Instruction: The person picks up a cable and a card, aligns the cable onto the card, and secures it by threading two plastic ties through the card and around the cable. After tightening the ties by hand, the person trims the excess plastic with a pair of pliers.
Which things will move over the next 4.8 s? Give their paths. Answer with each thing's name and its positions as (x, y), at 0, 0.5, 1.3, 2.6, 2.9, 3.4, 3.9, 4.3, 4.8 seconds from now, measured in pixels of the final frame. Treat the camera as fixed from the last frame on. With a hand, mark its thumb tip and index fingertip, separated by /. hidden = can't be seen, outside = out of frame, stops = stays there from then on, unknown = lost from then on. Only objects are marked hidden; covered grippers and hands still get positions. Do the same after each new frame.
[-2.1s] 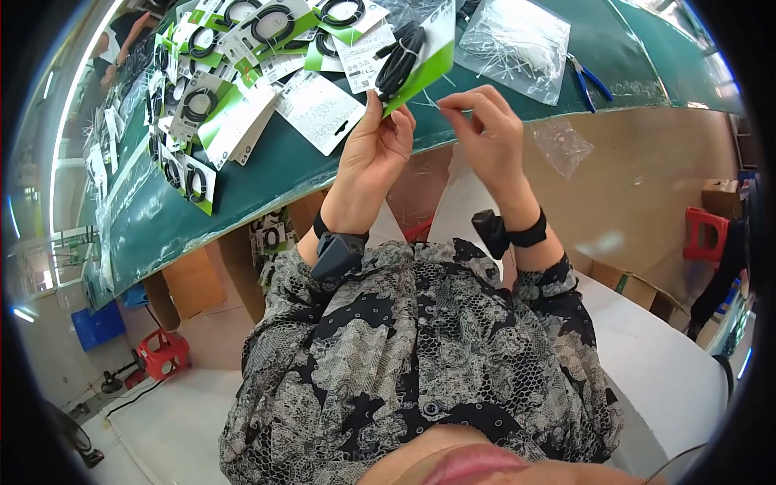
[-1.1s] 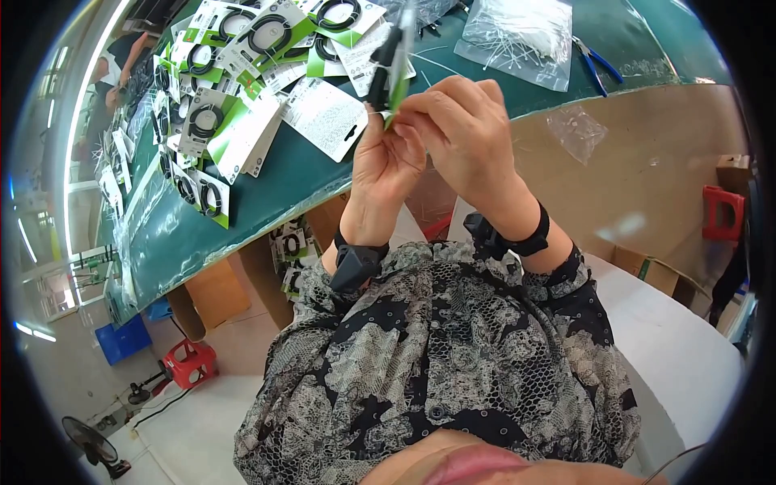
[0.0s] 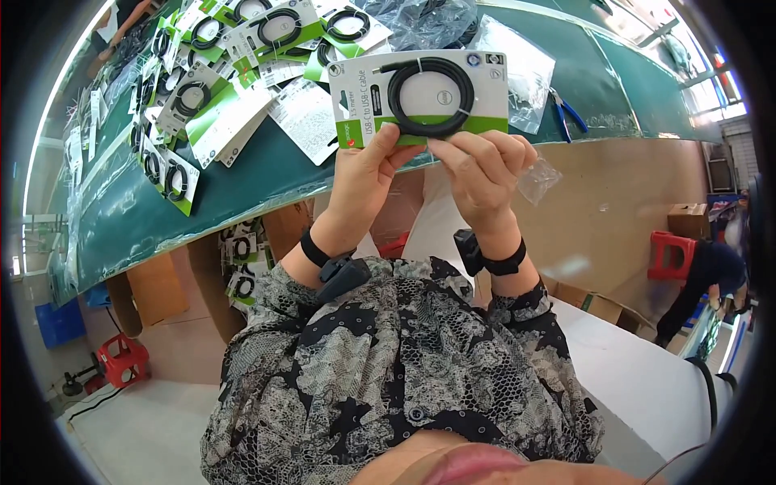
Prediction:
green and white packaging card: (418, 99) (450, 180) (457, 202) (401, 116) (401, 116) (402, 111) (399, 115) (403, 121) (433, 177)
coiled black USB cable: (430, 97) hidden hidden (431, 117) (431, 117) (428, 115) (428, 117) (434, 123) hidden
white plastic zip tie: (427, 148) (446, 142) (473, 135) (435, 164) (429, 166) (424, 163) (421, 163) (419, 165) (425, 95)
left hand: (390, 128)/(393, 109) (414, 175)/(414, 156) (424, 215)/(417, 183) (385, 153)/(367, 126) (383, 152)/(366, 119) (377, 147)/(359, 112) (380, 151)/(356, 115) (387, 157)/(367, 128) (405, 178)/(393, 152)
right hand: (456, 154)/(448, 146) (446, 182)/(453, 156) (438, 212)/(422, 184) (461, 163)/(460, 156) (455, 166)/(452, 157) (448, 163)/(448, 154) (446, 162)/(445, 153) (438, 164)/(442, 160) (433, 174)/(439, 153)

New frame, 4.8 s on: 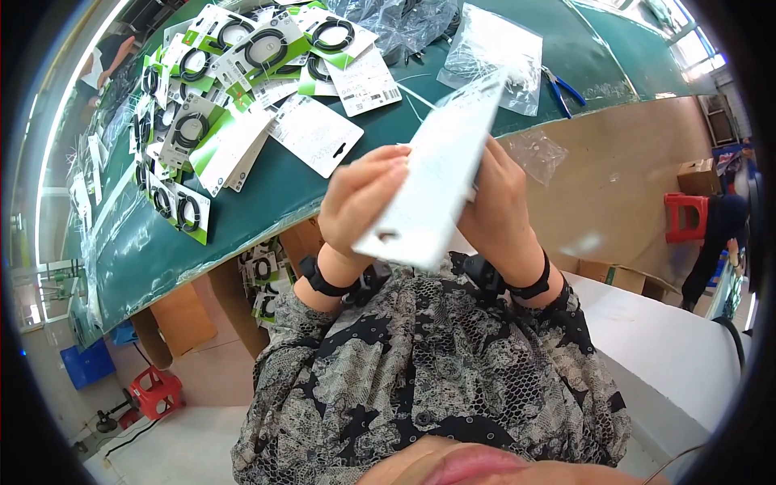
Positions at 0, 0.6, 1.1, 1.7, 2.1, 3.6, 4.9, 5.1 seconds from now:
green and white packaging card: (436, 176) (444, 188) (476, 219) (456, 202) (402, 147) (422, 171) (413, 122) (426, 128)
coiled black USB cable: hidden hidden hidden hidden (440, 142) (457, 157) (428, 121) (439, 130)
white plastic zip tie: (416, 96) (402, 99) (495, 160) (423, 93) (438, 189) (425, 112) (424, 149) (430, 155)
left hand: (409, 180)/(393, 158) (410, 200)/(407, 188) (429, 226)/(431, 224) (424, 210)/(417, 191) (393, 183)/(374, 158) (404, 181)/(393, 159) (395, 145)/(400, 131) (404, 146)/(410, 133)
right hand: (436, 172)/(439, 151) (451, 190)/(457, 152) (461, 193)/(455, 157) (464, 210)/(457, 175) (467, 191)/(466, 174) (441, 171)/(445, 163) (470, 155)/(473, 145) (458, 167)/(460, 151)

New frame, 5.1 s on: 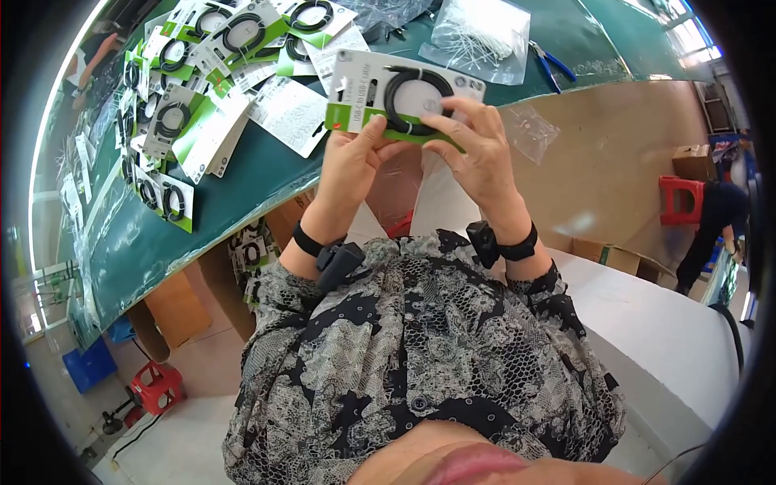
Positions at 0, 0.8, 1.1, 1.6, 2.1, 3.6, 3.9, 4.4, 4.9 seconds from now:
green and white packaging card: (404, 101) (404, 111) (423, 127) (416, 105) (419, 90) (385, 102) (377, 106) (379, 95) (386, 83)
coiled black USB cable: (418, 103) (412, 111) (430, 129) (430, 119) (438, 115) (404, 123) (394, 125) (374, 92) hidden
white plastic zip tie: (410, 129) (399, 137) (412, 154) hidden hidden hidden hidden hidden (422, 70)
white plastic zip tie: hidden hidden hidden hidden hidden hidden (484, 46) (462, 92) (415, 110)
left hand: (382, 120)/(388, 107) (394, 135)/(390, 113) (404, 152)/(400, 130) (402, 126)/(386, 96) (418, 119)/(414, 102) (406, 143)/(411, 136) (399, 147)/(402, 135) (370, 114)/(384, 101) (369, 101)/(380, 104)
right hand: (439, 140)/(440, 123) (467, 133)/(480, 107) (423, 160)/(425, 119) (469, 111)/(453, 103) (442, 123)/(447, 104) (465, 56)/(471, 52) (484, 61)/(484, 59) (455, 76)/(456, 68) (433, 111)/(435, 104)

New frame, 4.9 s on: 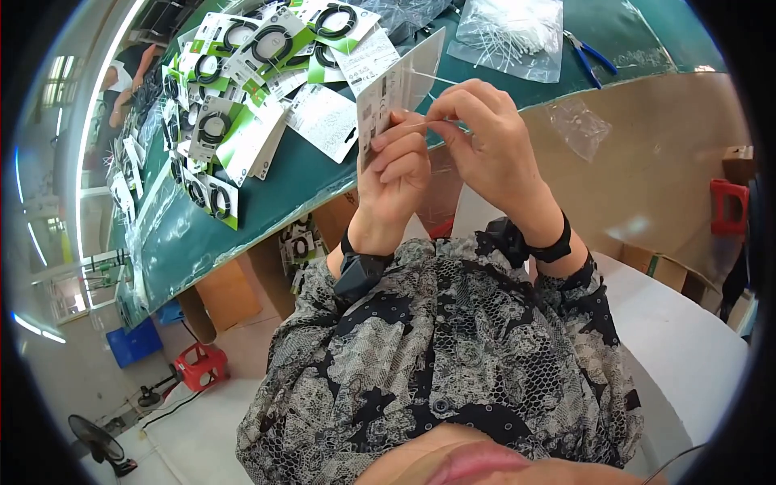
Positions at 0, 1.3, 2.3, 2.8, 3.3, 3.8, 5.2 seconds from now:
green and white packaging card: (394, 95) (418, 93) (388, 77) (477, 179) (489, 207) (479, 220) (381, 71)
white plastic zip tie: (430, 78) hidden (395, 116) (389, 138) (408, 181) (409, 214) (375, 109)
white plastic zip tie: (422, 122) hidden (442, 133) (438, 71) hidden hidden (428, 111)
left hand: (381, 114)/(388, 118) (395, 111)/(428, 102) (422, 126)/(421, 108) (442, 155)/(428, 120) (444, 162)/(440, 138) (441, 174)/(442, 160) (414, 120)/(404, 95)
right hand: (443, 122)/(442, 115) (450, 128)/(448, 105) (447, 149)/(447, 132) (461, 146)/(463, 118) (479, 129)/(446, 115) (457, 162)/(454, 133) (455, 115)/(443, 101)

